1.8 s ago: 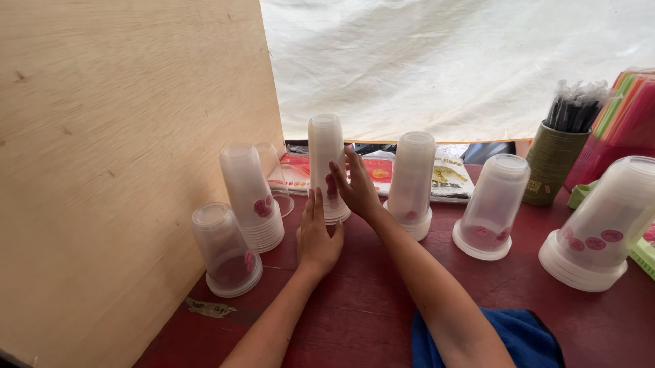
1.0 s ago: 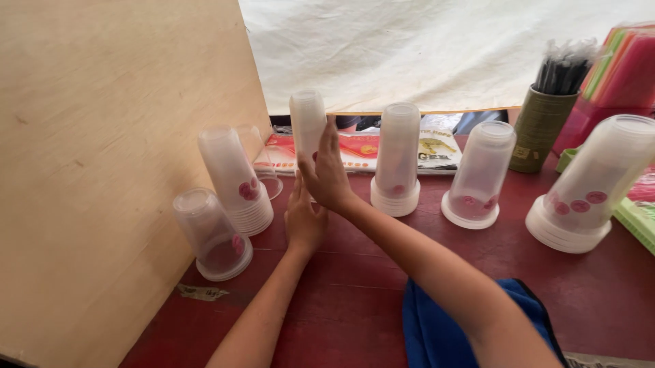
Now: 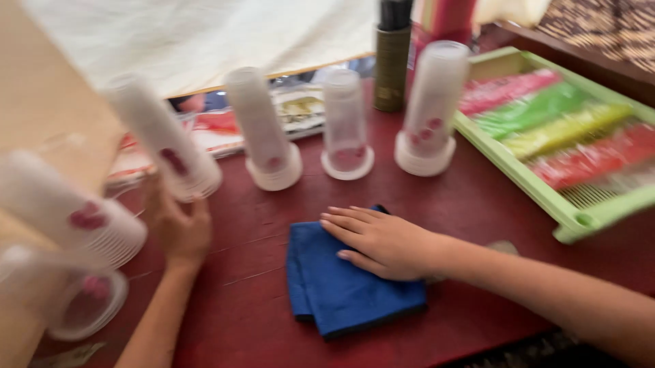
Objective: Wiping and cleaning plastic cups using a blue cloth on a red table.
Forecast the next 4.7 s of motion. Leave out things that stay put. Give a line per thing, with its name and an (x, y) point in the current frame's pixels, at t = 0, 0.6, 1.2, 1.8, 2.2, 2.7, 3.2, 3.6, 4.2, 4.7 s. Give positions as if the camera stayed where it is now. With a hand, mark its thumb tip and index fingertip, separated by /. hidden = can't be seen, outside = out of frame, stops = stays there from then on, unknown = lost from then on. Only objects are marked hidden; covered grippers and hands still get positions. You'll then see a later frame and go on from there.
short stack of clear plastic cups: (345, 125) (345, 125) (407, 128) (412, 142) (402, 147) (412, 148) (412, 156) (413, 151) (369, 146) (350, 81)
single clear plastic cup with pink sticker: (345, 120) (345, 120) (414, 123) (419, 137) (408, 142) (419, 143) (435, 138) (449, 138) (437, 141) (422, 148)
left hand: (195, 199)/(161, 170) (328, 198)/(295, 152) (389, 181)/(361, 121) (397, 188)/(379, 138) (397, 184)/(373, 129) (396, 182)/(375, 126) (368, 175)/(352, 137) (370, 152)/(355, 126) (353, 123)/(331, 106) (347, 71)/(309, 48)
right hand: (340, 254)/(322, 224) (325, 180)/(341, 138) (386, 162)/(392, 148) (404, 157)/(403, 160) (404, 156)/(400, 165) (397, 154)/(396, 172) (405, 147)/(391, 154) (422, 138)/(388, 156) (405, 157)/(392, 162) (390, 180)/(398, 157)

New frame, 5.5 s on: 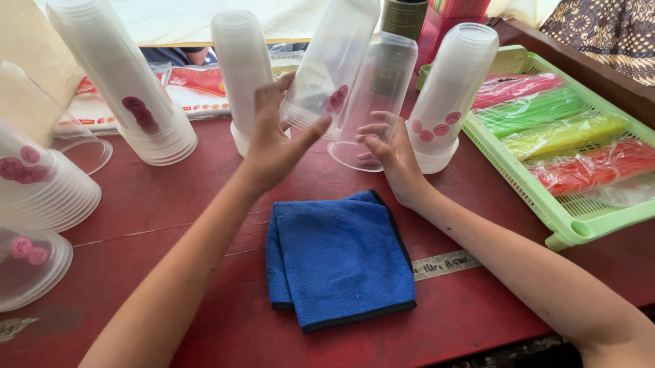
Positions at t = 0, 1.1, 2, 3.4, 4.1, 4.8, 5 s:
short stack of clear plastic cups: (332, 63) (311, 79) (337, 101) (360, 84) (353, 86) stops
single clear plastic cup with pink sticker: (375, 100) (374, 106) (363, 102) (347, 118) (349, 111) (350, 141) (330, 154)
left hand: (327, 122)/(292, 77) (328, 136)/(285, 100) (340, 155)/(309, 105) (346, 175)/(334, 134) (349, 145)/(326, 90) (322, 212)/(334, 127) (331, 250)/(308, 135)
right hand: (367, 137)/(374, 115) (369, 151)/(381, 104) (361, 140)/(378, 108) (351, 153)/(362, 120) (367, 141)/(353, 122) (364, 168)/(332, 178) (357, 166)/(327, 189)

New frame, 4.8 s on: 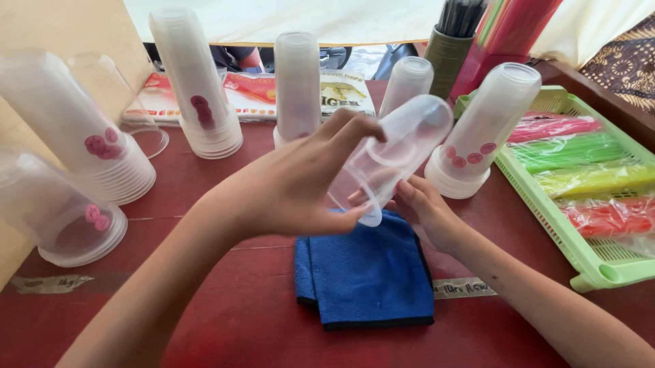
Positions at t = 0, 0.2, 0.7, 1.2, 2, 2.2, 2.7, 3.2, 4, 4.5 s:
single clear plastic cup with pink sticker: (391, 158) (368, 168) (318, 164) (286, 155) (293, 183) (267, 196) (300, 237) (304, 247) (306, 237) (302, 235)
blue cloth: (364, 268) (364, 268) (364, 268) (364, 268) (391, 237) (391, 237) (380, 238) (376, 258) (380, 274) (386, 248)
left hand: (361, 219)/(383, 145) (361, 257)/(356, 149) (325, 221)/(285, 130) (294, 180)/(247, 105) (238, 141)/(235, 112) (214, 129)/(256, 120) (276, 159)/(310, 168) (288, 167)/(319, 176) (290, 186)/(326, 191) (301, 189)/(331, 187)
right hand: (399, 186)/(366, 191) (392, 183)/(360, 200) (344, 235)/(334, 224) (341, 268)/(319, 220) (347, 246)/(334, 235) (349, 234)/(331, 217) (365, 215)/(357, 179) (341, 252)/(326, 222) (342, 282)/(315, 278) (355, 242)/(327, 233)

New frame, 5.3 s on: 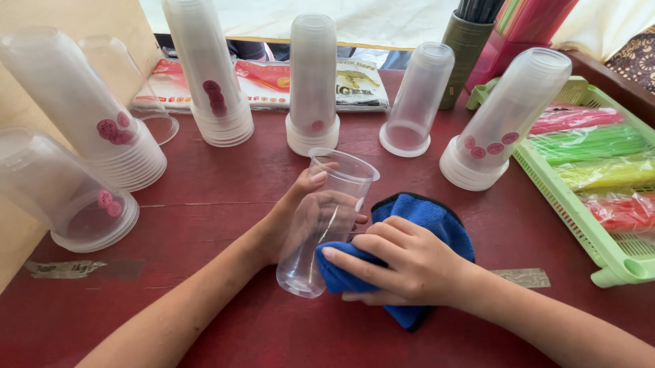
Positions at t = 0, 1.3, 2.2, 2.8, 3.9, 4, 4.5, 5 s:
single clear plastic cup with pink sticker: (324, 224) (322, 222) (320, 222) (323, 219) (331, 235) (332, 234) (334, 235) (331, 230)
blue cloth: (402, 258) (411, 242) (405, 273) (395, 288) (408, 255) (406, 266) (402, 286) (419, 241)
left hand: (321, 174)/(343, 166) (312, 163)/(332, 170) (309, 162)/(335, 171) (310, 160)/(335, 172) (340, 175)/(351, 198) (339, 174)/(349, 198) (328, 169)/(347, 183) (334, 175)/(359, 196)
right hand: (340, 292)/(329, 253) (362, 229)/(352, 193) (347, 290)/(325, 258) (353, 333)/(317, 304) (358, 257)/(337, 224) (354, 272)/(332, 238) (350, 314)/(321, 284) (363, 249)/(346, 217)

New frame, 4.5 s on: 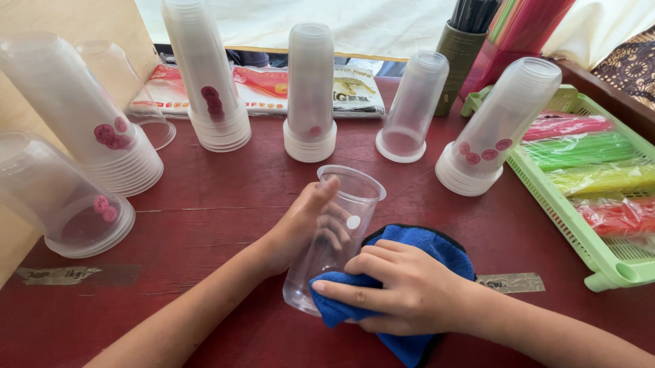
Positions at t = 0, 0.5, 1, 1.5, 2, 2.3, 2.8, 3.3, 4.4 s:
blue cloth: (399, 290) (416, 246) (409, 252) (398, 286) (418, 239) (417, 232) (404, 269) (401, 271) (428, 225)
left hand: (327, 175)/(345, 188) (332, 180)/(356, 201) (339, 175)/(348, 192) (332, 179)/(344, 197) (334, 175)/(344, 192) (318, 173)/(341, 192) (309, 168)/(339, 188) (310, 171)/(339, 192) (313, 181)/(335, 194)
right hand: (348, 319)/(319, 288) (361, 254)/(344, 221) (359, 249)/(347, 220) (352, 308)/(329, 291) (369, 223)/(360, 195) (373, 211)/(366, 181) (352, 261)/(333, 236) (349, 270)/(330, 242) (376, 213)/(366, 185)

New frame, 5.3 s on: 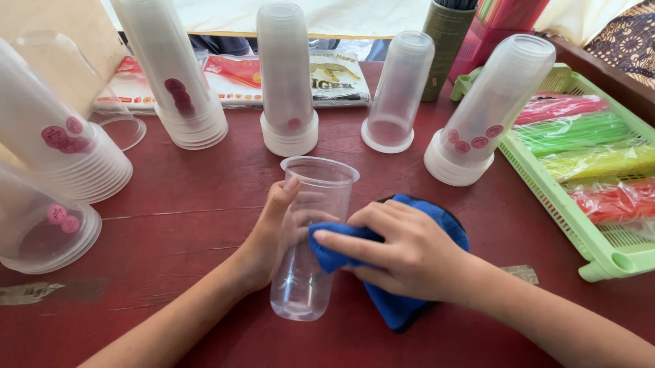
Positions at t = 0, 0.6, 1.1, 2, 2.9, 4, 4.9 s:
blue cloth: (397, 260) (386, 293) (386, 289) (410, 233) (390, 274) (401, 246) (384, 299)
left hand: (292, 180)/(311, 189) (284, 174)/(299, 183) (281, 177)/(303, 181) (289, 180)/(336, 207) (299, 176)/(316, 185) (311, 185)/(315, 190) (303, 181)/(316, 186)
right hand: (344, 262)/(320, 237) (335, 311)/(306, 290) (334, 319)/(303, 298) (356, 214)/(343, 184) (332, 295)/(305, 278) (350, 222)/(334, 192) (331, 320)/(298, 303)

